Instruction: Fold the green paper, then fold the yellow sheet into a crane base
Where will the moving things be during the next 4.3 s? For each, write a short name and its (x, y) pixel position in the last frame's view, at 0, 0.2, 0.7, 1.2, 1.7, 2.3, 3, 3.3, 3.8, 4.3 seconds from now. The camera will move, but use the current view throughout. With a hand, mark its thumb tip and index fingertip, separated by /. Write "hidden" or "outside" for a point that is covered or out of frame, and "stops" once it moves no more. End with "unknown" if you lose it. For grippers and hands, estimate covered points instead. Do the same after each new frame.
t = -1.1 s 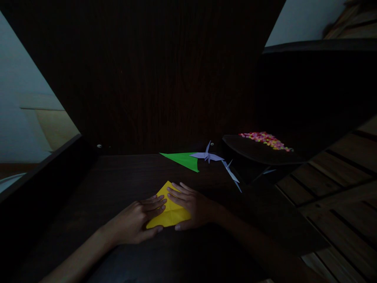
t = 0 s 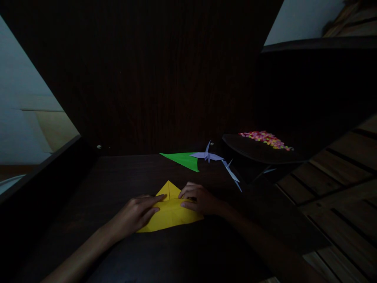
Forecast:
yellow origami paper: (170, 209) (170, 208) (171, 208) (170, 208) (170, 208) (169, 207) (168, 206) (170, 204) (169, 203) (170, 201)
left hand: (158, 208)/(167, 196) (158, 208)/(168, 196) (152, 214)/(172, 210) (152, 213)/(172, 212) (152, 212)/(168, 211) (139, 211)/(161, 205) (141, 220)/(139, 228) (149, 213)/(148, 214) (147, 206)/(151, 193) (149, 204)/(149, 200)
right hand: (181, 205)/(181, 205) (180, 203)/(179, 203) (180, 203)/(178, 200) (179, 205)/(172, 206) (183, 204)/(177, 212) (192, 208)/(192, 212) (188, 207)/(186, 196) (187, 206)/(182, 191) (187, 205)/(183, 190) (187, 199)/(185, 187)

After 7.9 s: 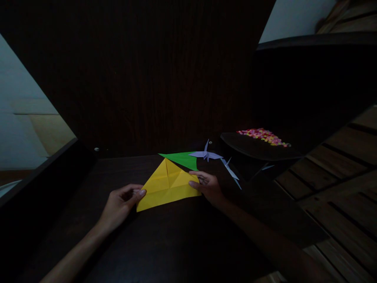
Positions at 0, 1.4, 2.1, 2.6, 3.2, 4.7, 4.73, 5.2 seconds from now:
yellow origami paper: (168, 186) (168, 184) (169, 202) (169, 202) (170, 207) (169, 190) (169, 189) (167, 186)
left hand: (148, 190)/(147, 190) (147, 190)/(145, 189) (141, 207)/(151, 204) (149, 201)/(152, 186) (148, 201)/(156, 190) (148, 199)/(154, 190) stops
right hand: (189, 183)/(189, 174) (189, 182)/(188, 183) (190, 198)/(187, 200) (187, 197)/(180, 187) (187, 197)/(179, 187) (186, 192)/(182, 187) stops

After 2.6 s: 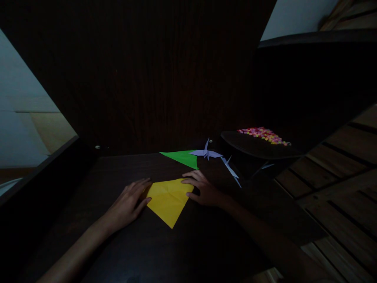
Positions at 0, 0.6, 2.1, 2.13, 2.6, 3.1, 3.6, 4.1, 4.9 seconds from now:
yellow origami paper: (170, 200) (171, 205) (169, 187) (169, 187) (168, 184) stops
right hand: (187, 195)/(180, 185) (187, 194)/(179, 185) (186, 190)/(183, 185) (187, 190)/(183, 184) (185, 188)/(183, 182) (185, 188)/(182, 187) (184, 189)/(183, 191) stops

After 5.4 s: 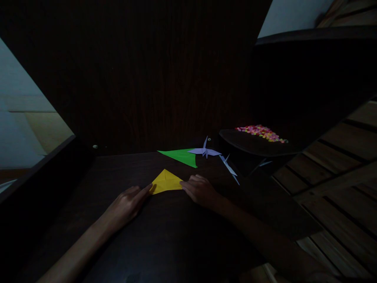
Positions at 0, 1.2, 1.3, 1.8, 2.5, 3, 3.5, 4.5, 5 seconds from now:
yellow origami paper: (166, 182) (166, 184) (166, 185) (165, 188) (166, 195) (170, 194) (173, 191) (167, 186) (165, 191)
left hand: (145, 197)/(154, 186) (146, 199)/(155, 193) (146, 198)/(156, 193) (146, 195)/(154, 193) (155, 200)/(157, 197) (164, 200)/(167, 203) (165, 207)/(163, 197) (160, 198)/(154, 184) (162, 198)/(159, 189)
right hand: (184, 188)/(181, 186) (185, 187)/(177, 184) (185, 187)/(177, 183) (183, 192)/(178, 185) (183, 201)/(175, 198) (177, 210)/(172, 206) (172, 218)/(165, 212) (178, 190)/(180, 198) (176, 194)/(178, 202)

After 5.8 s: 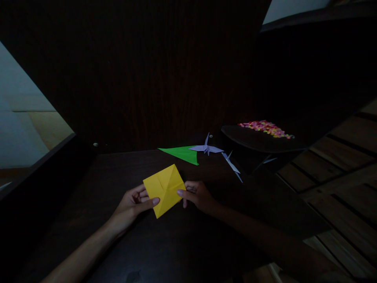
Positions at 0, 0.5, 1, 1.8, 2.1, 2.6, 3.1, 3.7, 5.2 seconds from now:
yellow origami paper: (165, 190) (166, 194) (164, 189) (167, 193) (167, 194) (168, 194) (169, 199) (167, 189) (171, 212)
left hand: (161, 200)/(162, 186) (161, 196)/(161, 194) (159, 194)/(152, 176) (153, 191)/(158, 186) (154, 188)/(160, 187) (157, 189)/(157, 180) (161, 198)/(163, 189) (161, 200)/(160, 183) (171, 209)/(170, 219)
right hand: (176, 192)/(180, 197) (178, 190)/(182, 194) (180, 193)/(179, 188) (183, 188)/(181, 188) (181, 186)/(182, 191) (181, 188)/(181, 181) (179, 191)/(175, 188) (176, 200)/(175, 185) (170, 209)/(171, 206)

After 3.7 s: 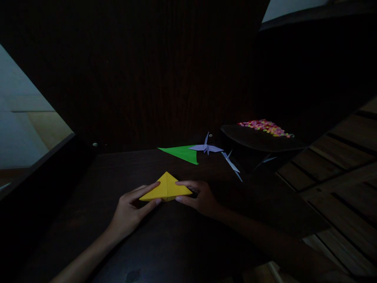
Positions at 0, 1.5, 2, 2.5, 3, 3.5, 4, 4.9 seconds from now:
yellow origami paper: (167, 189) (170, 211) (164, 201) (166, 197) (168, 192) (167, 193) (168, 206) (163, 199)
left hand: (161, 199)/(160, 182) (171, 209)/(170, 218) (164, 200)/(165, 213) (164, 198)/(168, 209) (163, 201)/(170, 203) (168, 206)/(171, 199) (169, 217)/(173, 200) (167, 203)/(166, 197)
right hand: (176, 200)/(175, 184) (170, 208)/(171, 205) (173, 198)/(177, 202) (175, 193)/(178, 196) (178, 187)/(177, 190) (179, 186)/(174, 188) (175, 196)/(173, 191) (171, 202)/(175, 204)

